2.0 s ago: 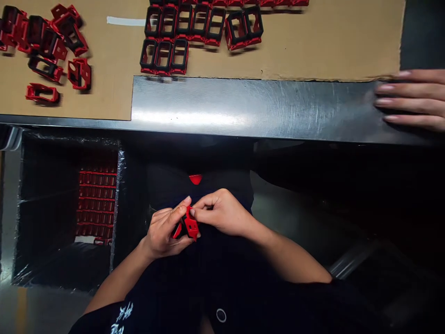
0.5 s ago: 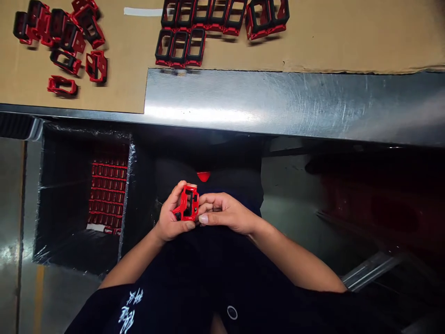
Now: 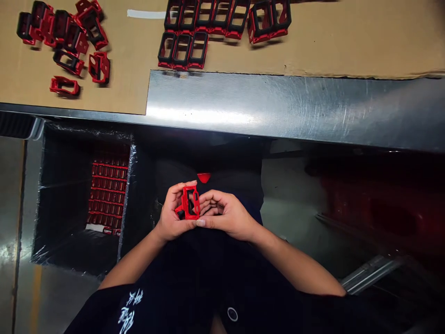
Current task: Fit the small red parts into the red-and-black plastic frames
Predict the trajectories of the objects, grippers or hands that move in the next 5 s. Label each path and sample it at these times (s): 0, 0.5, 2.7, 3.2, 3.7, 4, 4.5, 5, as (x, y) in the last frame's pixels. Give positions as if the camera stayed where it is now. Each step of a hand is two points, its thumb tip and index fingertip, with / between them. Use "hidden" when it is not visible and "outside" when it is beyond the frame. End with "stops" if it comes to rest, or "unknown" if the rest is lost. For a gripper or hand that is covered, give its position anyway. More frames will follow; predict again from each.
red-and-black plastic frame: hidden hidden hidden (177, 194) (202, 197) (200, 198) (201, 201) (201, 202)
right hand: (196, 227)/(196, 206) (200, 221)/(200, 203) (186, 184)/(190, 183) (183, 209)/(181, 175) (202, 212)/(199, 178) (201, 212)/(195, 180) (198, 221)/(197, 183) (198, 224)/(198, 184)

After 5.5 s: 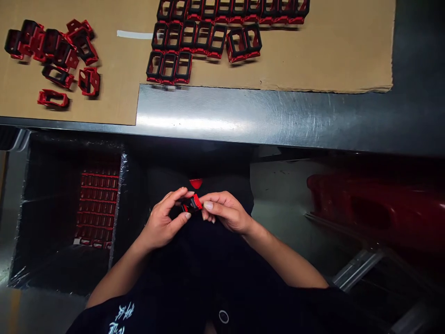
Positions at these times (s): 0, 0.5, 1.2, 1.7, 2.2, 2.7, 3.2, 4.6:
red-and-black plastic frame: (193, 203) (186, 204) (189, 207) (190, 208) (193, 207) (193, 211) (192, 210) (177, 209)
left hand: (188, 214)/(187, 188) (195, 223)/(180, 182) (192, 216)/(182, 191) (192, 214)/(172, 201) (192, 217)/(178, 197) (202, 225)/(175, 192) (200, 222)/(177, 193) (185, 227)/(174, 188)
right hand: (203, 203)/(193, 208) (194, 219)/(190, 218) (195, 215)/(191, 199) (193, 216)/(190, 201) (197, 213)/(191, 191) (197, 210)/(185, 189) (196, 209)/(186, 191) (198, 197)/(194, 194)

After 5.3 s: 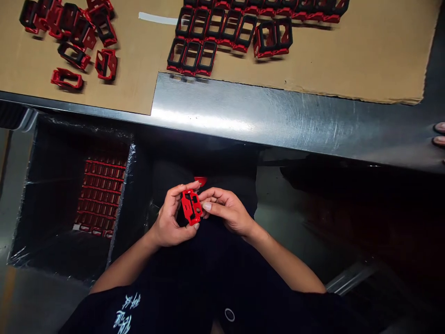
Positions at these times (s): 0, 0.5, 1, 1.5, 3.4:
red-and-black plastic frame: (191, 207) (66, 203) hidden hidden hidden
left hand: (196, 223)/(186, 188) (80, 198)/(64, 194) (77, 225)/(68, 228) (77, 227)/(68, 228) (86, 220)/(80, 221)
right hand: (200, 204)/(196, 200) (186, 199)/(188, 195) (174, 196)/(177, 194) (175, 196)/(179, 195) (178, 195)/(181, 196)

